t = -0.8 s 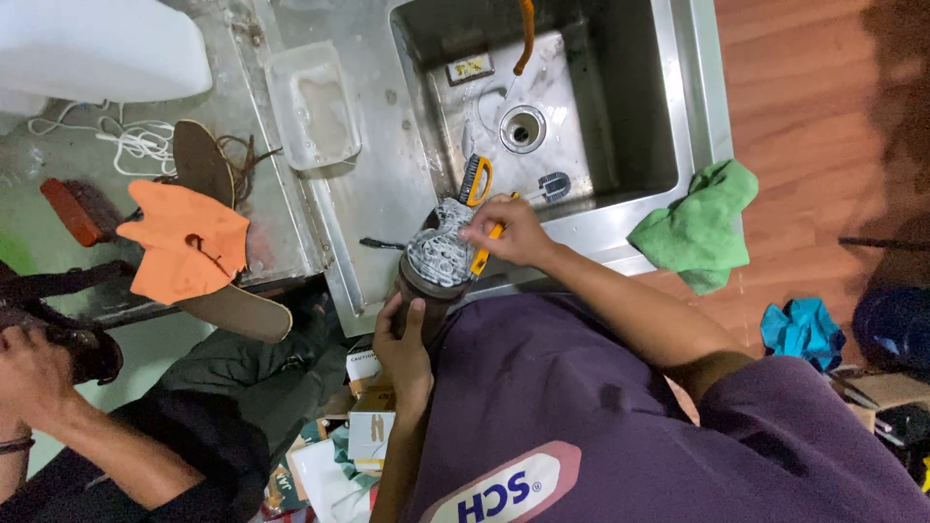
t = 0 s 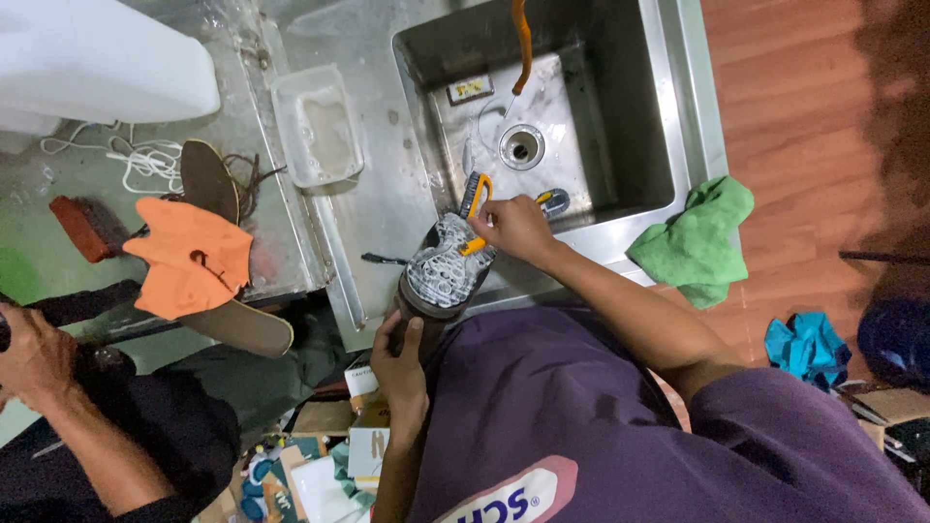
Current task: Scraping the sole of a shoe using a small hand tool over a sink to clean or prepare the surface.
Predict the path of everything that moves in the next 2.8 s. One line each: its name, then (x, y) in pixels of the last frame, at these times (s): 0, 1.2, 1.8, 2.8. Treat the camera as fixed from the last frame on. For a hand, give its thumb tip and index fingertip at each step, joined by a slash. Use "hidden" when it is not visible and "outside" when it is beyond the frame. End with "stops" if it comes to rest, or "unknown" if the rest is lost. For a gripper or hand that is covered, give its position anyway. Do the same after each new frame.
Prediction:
small yellow-handled scraping tool: (504, 225) (483, 220) (473, 195) (494, 242)
right hand: (470, 229)/(479, 231) (449, 216)/(460, 223) (436, 200)/(450, 203) (468, 234)/(474, 238)

